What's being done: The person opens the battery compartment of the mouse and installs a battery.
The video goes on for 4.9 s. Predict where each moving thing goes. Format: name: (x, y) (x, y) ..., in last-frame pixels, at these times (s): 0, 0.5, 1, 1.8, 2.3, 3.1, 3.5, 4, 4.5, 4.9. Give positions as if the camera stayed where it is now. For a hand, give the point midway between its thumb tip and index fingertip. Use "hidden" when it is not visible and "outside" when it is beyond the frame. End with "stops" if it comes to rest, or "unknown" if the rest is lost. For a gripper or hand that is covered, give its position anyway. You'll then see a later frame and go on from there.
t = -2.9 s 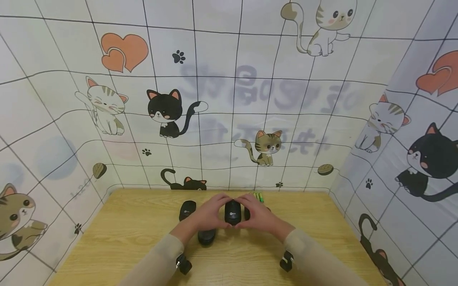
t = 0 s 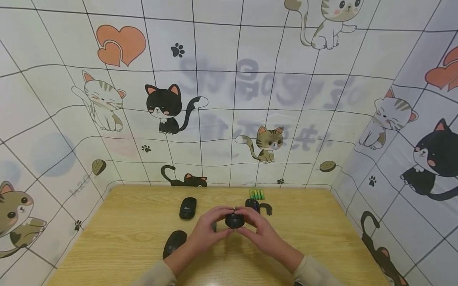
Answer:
black wireless mouse: (235, 220) (235, 218) (235, 222) (234, 230) (235, 233) (235, 234) stops
curved black battery cover: hidden hidden hidden (234, 219) (236, 222) (236, 223) (236, 222) (237, 218) (242, 207) (248, 203)
right hand: (239, 221) (238, 218) (238, 218) (237, 221) (237, 223) (237, 224) (237, 224) (240, 218) (245, 210) (251, 205)

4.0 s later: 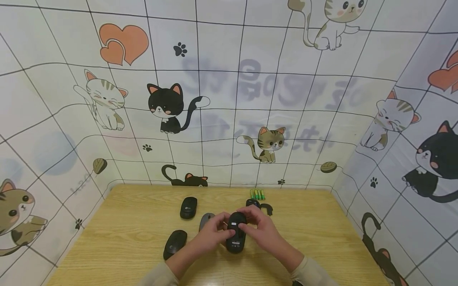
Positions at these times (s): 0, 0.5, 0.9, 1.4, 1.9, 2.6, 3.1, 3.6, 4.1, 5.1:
curved black battery cover: (238, 218) (243, 207) (249, 203) (259, 200) (269, 199) (277, 201) (280, 204) (280, 206) stops
right hand: (241, 218) (246, 210) (252, 205) (264, 202) (274, 200) (281, 202) (284, 205) stops

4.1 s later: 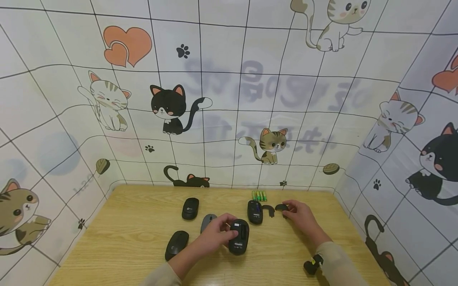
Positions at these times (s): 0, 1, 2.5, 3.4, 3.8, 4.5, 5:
right hand: (285, 208) (286, 209) (267, 194) (266, 195) (270, 195) (271, 192) (266, 195)

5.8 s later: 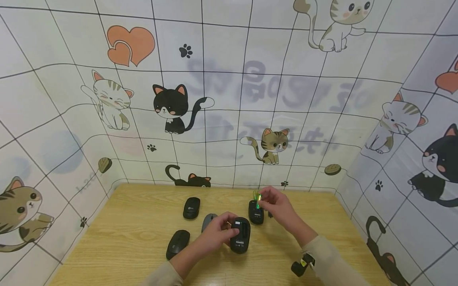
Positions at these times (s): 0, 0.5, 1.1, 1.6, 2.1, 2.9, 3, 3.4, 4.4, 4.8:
green and gold battery: (258, 202) (253, 208) (247, 217) (244, 222) (244, 226) (244, 226) (244, 226) (245, 227) (243, 225) (242, 222)
right hand: (261, 199) (256, 205) (249, 213) (246, 218) (246, 221) (245, 221) (246, 221) (247, 221) (243, 226) (242, 229)

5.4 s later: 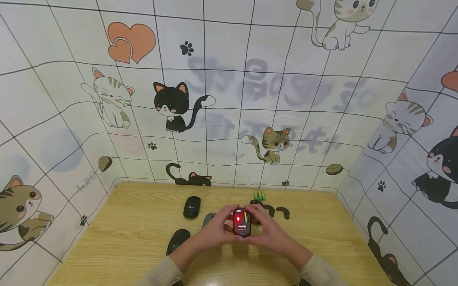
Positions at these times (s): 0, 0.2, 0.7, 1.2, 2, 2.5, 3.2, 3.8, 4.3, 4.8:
black wireless mouse: (242, 222) (242, 221) (242, 218) (243, 215) (242, 212) (243, 211) stops
green and gold battery: (246, 217) (246, 215) (246, 212) (247, 208) stops
gray and black wireless mouse: (209, 219) (209, 219) (209, 219) (209, 219) (209, 219) (209, 219) (209, 219) (209, 219) (213, 232) (211, 234)
left hand: (245, 221) (245, 222) (245, 218) (246, 214) (245, 214) (245, 214) (237, 207) (222, 217) (215, 229) (215, 231)
right hand: (245, 223) (245, 222) (245, 218) (246, 214) (245, 212) (245, 213) (242, 212) (226, 221) (216, 228) (214, 229)

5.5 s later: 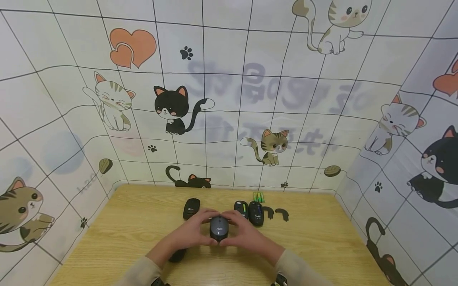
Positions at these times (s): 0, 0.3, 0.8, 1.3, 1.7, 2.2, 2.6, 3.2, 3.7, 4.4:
gray and black wireless mouse: (219, 228) (223, 227) (228, 224) (230, 220) (230, 221) (230, 226) (230, 231) (231, 233) stops
wide black battery cover: hidden hidden hidden hidden hidden (230, 218) (231, 221) (232, 223) (237, 219) (244, 211)
left hand: (223, 229) (227, 227) (229, 223) (231, 222) (232, 220) (233, 219) (233, 221) (235, 222) stops
right hand: (221, 229) (227, 227) (231, 226) (233, 220) (234, 218) (234, 218) (234, 221) (235, 222) (238, 217) (249, 207)

